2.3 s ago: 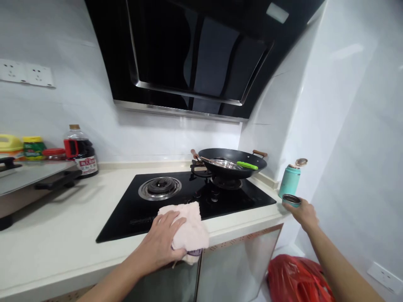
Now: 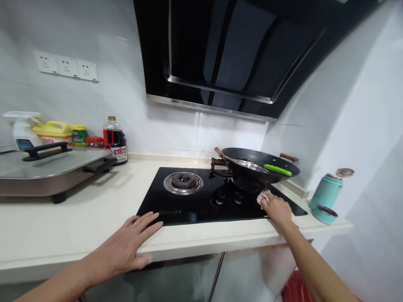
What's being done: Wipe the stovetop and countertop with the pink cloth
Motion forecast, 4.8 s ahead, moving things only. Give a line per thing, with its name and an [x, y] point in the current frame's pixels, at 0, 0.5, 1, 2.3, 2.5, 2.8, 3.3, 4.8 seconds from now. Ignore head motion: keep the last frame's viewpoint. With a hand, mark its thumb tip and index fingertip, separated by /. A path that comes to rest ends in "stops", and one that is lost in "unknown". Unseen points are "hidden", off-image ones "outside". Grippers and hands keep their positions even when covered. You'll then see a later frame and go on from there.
pink cloth: [264, 199] [207, 224] [232, 236] [243, 282] [291, 262] [266, 220] [256, 202] [278, 223]
left hand: [146, 253]/[163, 224] [153, 254]/[161, 218] [153, 251]/[158, 218] [154, 252]/[159, 219] [155, 253]/[160, 219] [153, 254]/[159, 220] [152, 256]/[158, 221] [153, 251]/[158, 219]
right hand: [264, 199]/[265, 198] [195, 227]/[195, 219] [236, 241]/[231, 227] [252, 280]/[241, 252] [296, 243]/[294, 237] [261, 204]/[264, 197] [250, 193]/[253, 189] [289, 203]/[288, 198]

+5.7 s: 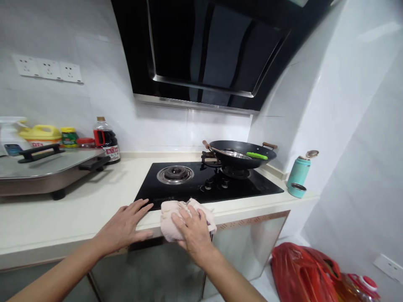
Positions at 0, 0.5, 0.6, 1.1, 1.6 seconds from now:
pink cloth: [183, 218] [264, 203] [269, 202] [233, 210] [181, 220]
left hand: [150, 231]/[152, 206] [149, 231]/[153, 206] [150, 232]/[153, 206] [152, 231]/[155, 206] [169, 230]/[172, 203]
right hand: [176, 245]/[169, 217] [268, 218]/[263, 198] [272, 217]/[269, 197] [232, 224]/[227, 206] [175, 246]/[172, 212]

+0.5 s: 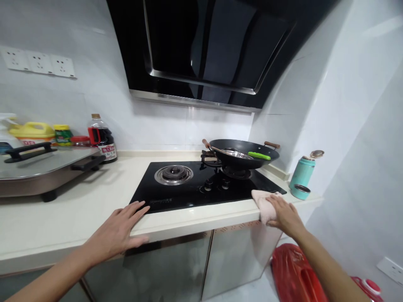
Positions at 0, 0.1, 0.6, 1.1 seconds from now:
pink cloth: [266, 205] [272, 204] [233, 213] [179, 224]
left hand: [146, 235]/[150, 209] [146, 236]/[150, 209] [149, 235]/[152, 209] [166, 235]/[169, 206]
right hand: [270, 220]/[266, 200] [275, 219]/[271, 198] [233, 227]/[228, 208] [172, 252]/[169, 215]

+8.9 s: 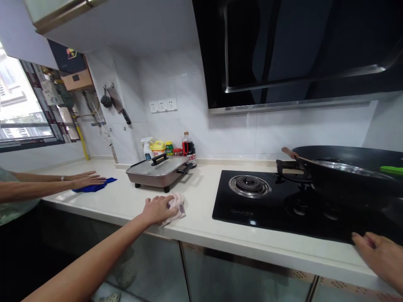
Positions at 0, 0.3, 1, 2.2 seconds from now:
pink cloth: [174, 206] [191, 193] [208, 199] [255, 215]
left hand: [177, 209]/[175, 200] [197, 188]/[194, 186] [211, 187]/[212, 190] [268, 224]/[264, 209]

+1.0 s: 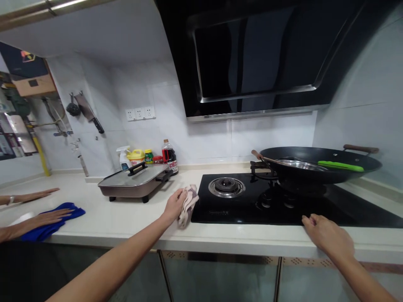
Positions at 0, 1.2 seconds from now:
pink cloth: [188, 205] [231, 215]
left hand: [189, 193]/[192, 196] [241, 221]/[238, 208]

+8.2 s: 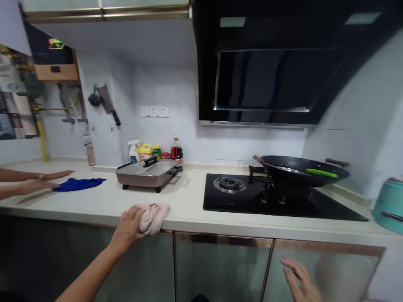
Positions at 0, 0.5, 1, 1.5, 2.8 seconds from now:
pink cloth: [151, 218] [156, 214] [230, 222] [235, 225] [202, 223]
left hand: [141, 230]/[147, 211] [149, 226]/[153, 211] [227, 237]/[227, 216] [238, 237]/[237, 216] [184, 200]/[182, 205]
right hand: [282, 261]/[276, 256] [256, 224]/[255, 216] [257, 225]/[254, 216] [248, 217]/[243, 210] [191, 237]/[186, 215]

